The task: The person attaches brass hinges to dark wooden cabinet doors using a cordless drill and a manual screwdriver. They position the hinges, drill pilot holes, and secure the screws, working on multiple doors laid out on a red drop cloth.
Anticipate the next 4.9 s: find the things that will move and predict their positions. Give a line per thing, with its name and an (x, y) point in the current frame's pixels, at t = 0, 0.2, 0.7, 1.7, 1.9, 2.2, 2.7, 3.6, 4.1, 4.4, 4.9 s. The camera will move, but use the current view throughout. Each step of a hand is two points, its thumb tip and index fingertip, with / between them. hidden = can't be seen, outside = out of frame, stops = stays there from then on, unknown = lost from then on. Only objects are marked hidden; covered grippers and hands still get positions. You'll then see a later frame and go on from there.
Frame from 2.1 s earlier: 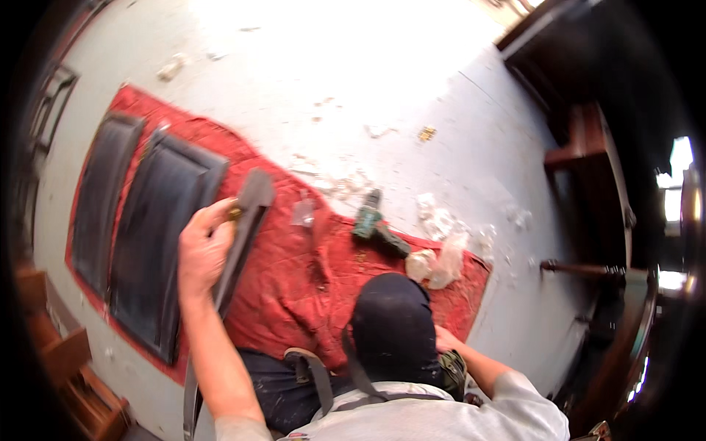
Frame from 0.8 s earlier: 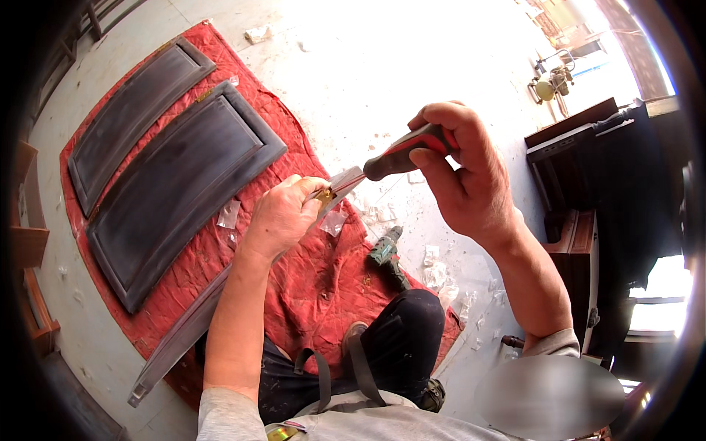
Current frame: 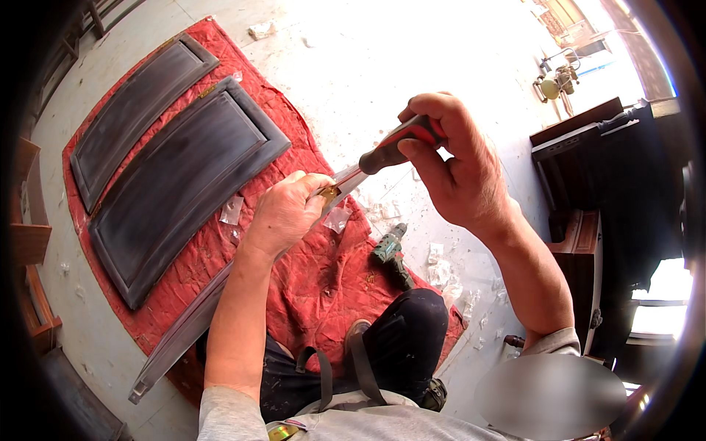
red and black screwdriver: (389, 152) (386, 152) (377, 153) (367, 178) (362, 178) (361, 179) (379, 178) (377, 171) (370, 176) (376, 175) (369, 177)
right hand: (400, 143)/(408, 111) (394, 143)/(402, 110) (376, 153)/(389, 117) (386, 186)/(388, 164) (378, 188)/(378, 161) (382, 190)/(375, 153) (398, 190)/(394, 161) (400, 168)/(409, 151) (398, 179)/(393, 159) (412, 185)/(396, 151) (389, 188)/(389, 168)

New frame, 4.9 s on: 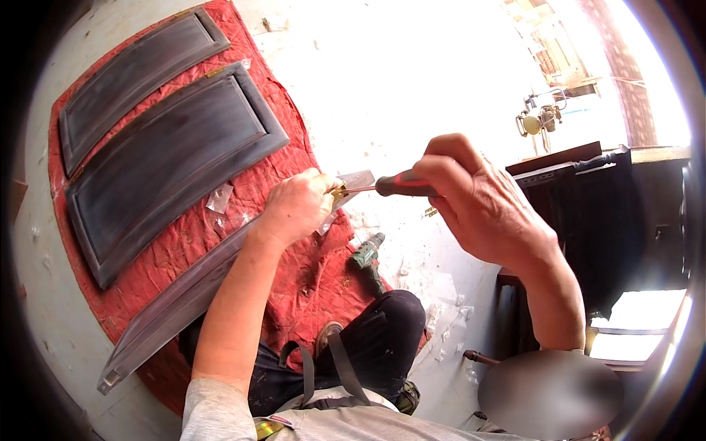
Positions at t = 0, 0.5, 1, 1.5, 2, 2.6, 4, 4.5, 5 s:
right hand: (414, 197)/(419, 180) (425, 196)/(430, 183) (427, 203)/(424, 183) (430, 187)/(435, 163) (415, 206)/(426, 189) (426, 196)/(430, 175) (432, 209)/(436, 192) (435, 194)/(437, 179) (437, 199)/(447, 177)

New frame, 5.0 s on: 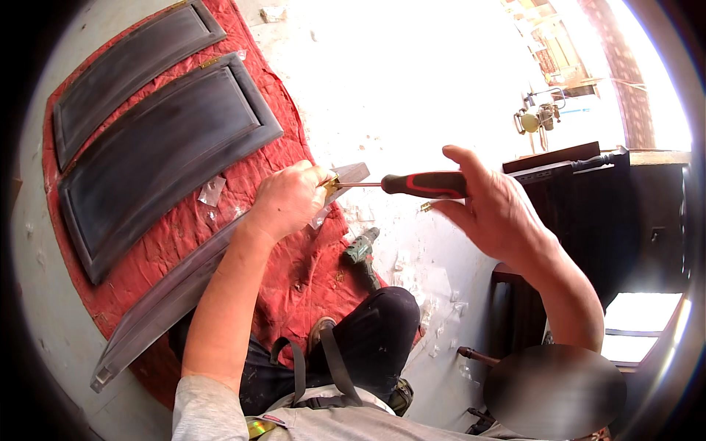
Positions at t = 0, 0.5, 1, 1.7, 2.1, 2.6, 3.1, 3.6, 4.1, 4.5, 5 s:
dark wooden cabinet door: (200, 268) (201, 267) (200, 269) (195, 266) (198, 266) (197, 268) (204, 260) (199, 264) (206, 254) (208, 249) (212, 254)
brass hinge: (331, 185) (331, 183) (327, 182) (327, 180) (328, 182) (328, 182) (328, 183) (327, 180) (328, 186) (323, 185) (309, 178)
red and black screwdriver: (404, 184) (398, 187) (402, 178) (384, 177) (397, 177) (395, 176) (378, 178) (374, 179) (390, 181) (382, 179) (411, 209)
left hand: (318, 186)/(326, 174) (319, 186)/(327, 174) (319, 185)/(325, 174) (318, 185)/(319, 178) (319, 185)/(319, 178) (318, 187)/(319, 179) (320, 189)/(320, 180) (318, 186)/(313, 181) (315, 190)/(315, 184) (309, 193)/(309, 186) (298, 183)/(296, 176)
right hand: (434, 193)/(445, 170) (431, 212)/(417, 181) (421, 198)/(431, 176) (424, 192)/(416, 172) (403, 190)/(420, 172) (417, 185)/(429, 189) (418, 198)/(407, 176) (410, 192)/(397, 178) (418, 195)/(415, 196) (399, 204)/(397, 188) (417, 230)/(423, 218)

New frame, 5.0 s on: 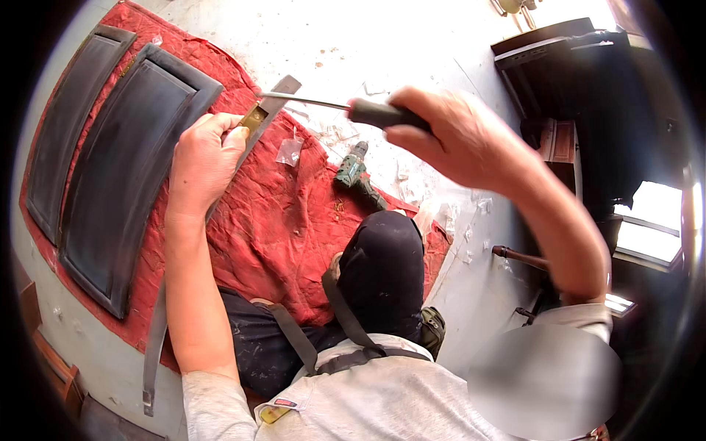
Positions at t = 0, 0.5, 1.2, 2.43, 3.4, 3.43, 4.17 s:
dark wooden cabinet door: (180, 243) (178, 251) (186, 244) (184, 262) (180, 260) stops
brass hinge: (253, 119) (242, 133) (253, 129) (263, 129) stops
red and black screwdriver: (364, 111) (331, 234) (322, 230) stops
green cordless drill: (355, 175) (355, 175) (365, 170) (384, 114) (343, 113) (343, 113) (320, 121)
left hand: (240, 130)/(239, 123) (245, 178)/(217, 139) (249, 172)/(227, 128) (257, 170)/(233, 127) (254, 165)/(234, 136) stops
right hand: (394, 136)/(401, 119) (347, 257)/(350, 245) (367, 202)/(379, 173) (365, 167)/(352, 145) (353, 171)/(339, 151) (352, 171)/(339, 151) (336, 171)/(331, 156)

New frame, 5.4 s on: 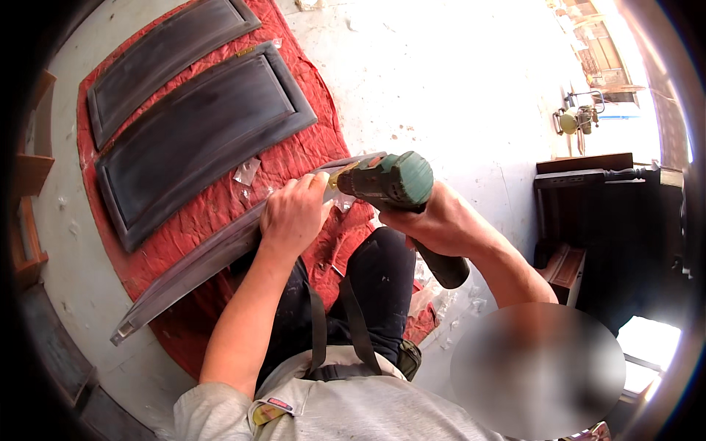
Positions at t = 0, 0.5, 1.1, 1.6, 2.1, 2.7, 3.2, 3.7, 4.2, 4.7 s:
green cordless drill: (393, 190) (389, 189) (387, 188) (386, 190) (382, 191) (515, 177) (433, 204) (411, 193) (412, 189) (407, 176)
right hand: (382, 215)/(382, 205) (376, 215)/(376, 201) (376, 217)/(376, 203) (373, 219)/(373, 202) (370, 218)/(371, 205) (494, 218)/(488, 180) (424, 229)/(415, 207) (401, 214)/(395, 210) (401, 212)/(396, 208) (396, 203)/(391, 193)

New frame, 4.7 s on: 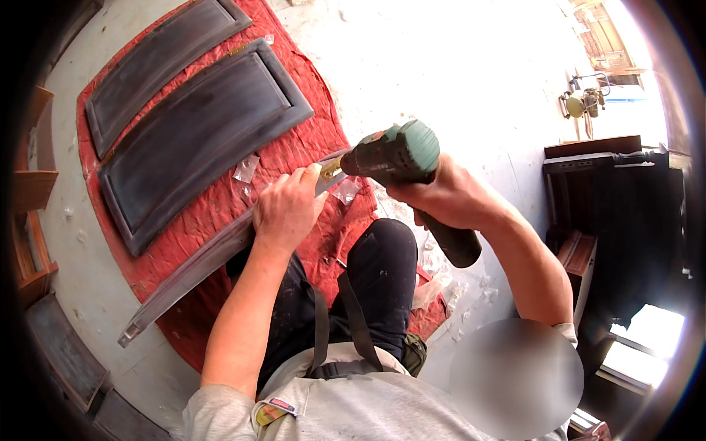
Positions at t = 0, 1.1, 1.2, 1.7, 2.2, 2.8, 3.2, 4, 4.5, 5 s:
dark wooden cabinet door: (232, 240) (231, 241) (231, 241) (229, 242) (227, 241) (273, 215) (298, 195) (285, 185) (294, 190) (248, 224)
brass hinge: (332, 169) (332, 170) (332, 171) (330, 171) (331, 171) (319, 158) (292, 152) (267, 142) (282, 148) (322, 168)
green cordless drill: (402, 163) (389, 162) (388, 162) (385, 160) (389, 155) (449, 214) (410, 234) (406, 237) stops
left hand: (321, 194)/(315, 168) (324, 194)/(317, 167) (324, 194)/(316, 167) (323, 193)/(316, 167) (321, 193)/(313, 168) (303, 184)/(300, 153) (283, 181)/(279, 151) (266, 174)/(256, 146) (281, 180)/(272, 150) (309, 196)/(307, 164)
right hand: (390, 192)/(386, 183) (377, 188)/(377, 180) (376, 190)/(375, 180) (374, 189)/(373, 179) (387, 185)/(389, 178) (432, 234)/(455, 217) (392, 252)/(416, 240) (366, 254)/(364, 248) (365, 257)/(366, 256) (436, 207)/(437, 205)

